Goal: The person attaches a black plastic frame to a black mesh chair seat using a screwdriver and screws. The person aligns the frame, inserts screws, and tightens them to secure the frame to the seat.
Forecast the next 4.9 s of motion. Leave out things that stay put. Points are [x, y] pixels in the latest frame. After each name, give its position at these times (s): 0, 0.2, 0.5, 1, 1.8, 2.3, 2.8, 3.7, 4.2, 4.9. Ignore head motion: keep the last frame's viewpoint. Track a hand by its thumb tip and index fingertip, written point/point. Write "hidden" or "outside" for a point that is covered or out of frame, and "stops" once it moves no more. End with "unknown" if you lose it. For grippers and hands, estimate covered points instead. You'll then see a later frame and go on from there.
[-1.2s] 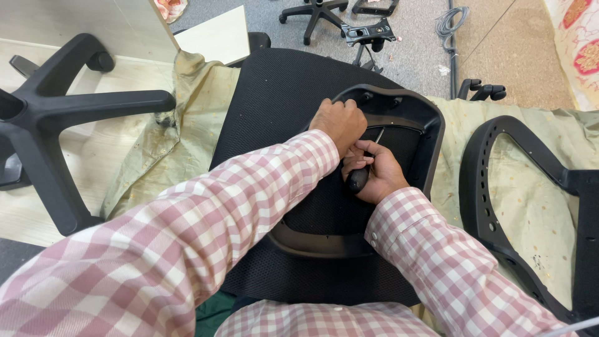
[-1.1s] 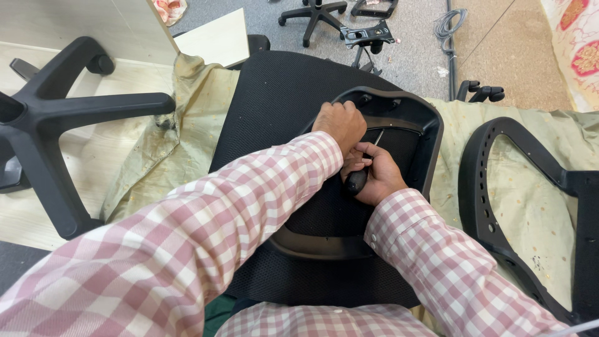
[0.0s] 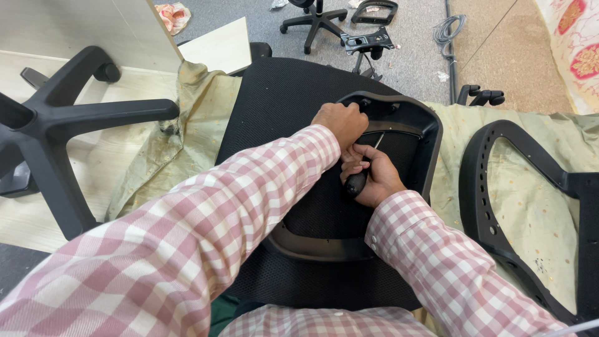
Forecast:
black-handled screwdriver: [366, 165] [366, 164] [366, 165] [364, 163] [368, 155] [360, 155] [370, 147] [374, 149] [352, 155] [352, 154]
left hand: [349, 135]/[348, 126] [345, 133]/[344, 130] [344, 135]/[342, 132] [346, 139]/[344, 121] [333, 155]/[327, 153] [330, 147]/[322, 160] [325, 146]/[324, 136] [302, 175]/[292, 141] stops
right hand: [355, 142]/[352, 146] [358, 143]/[349, 143] [358, 144]/[348, 143] [355, 141]/[353, 146] [336, 162]/[336, 158] [330, 156]/[331, 161] [338, 153]/[341, 152] [351, 160]/[352, 162] [332, 170]/[338, 168] [337, 167]/[340, 168]

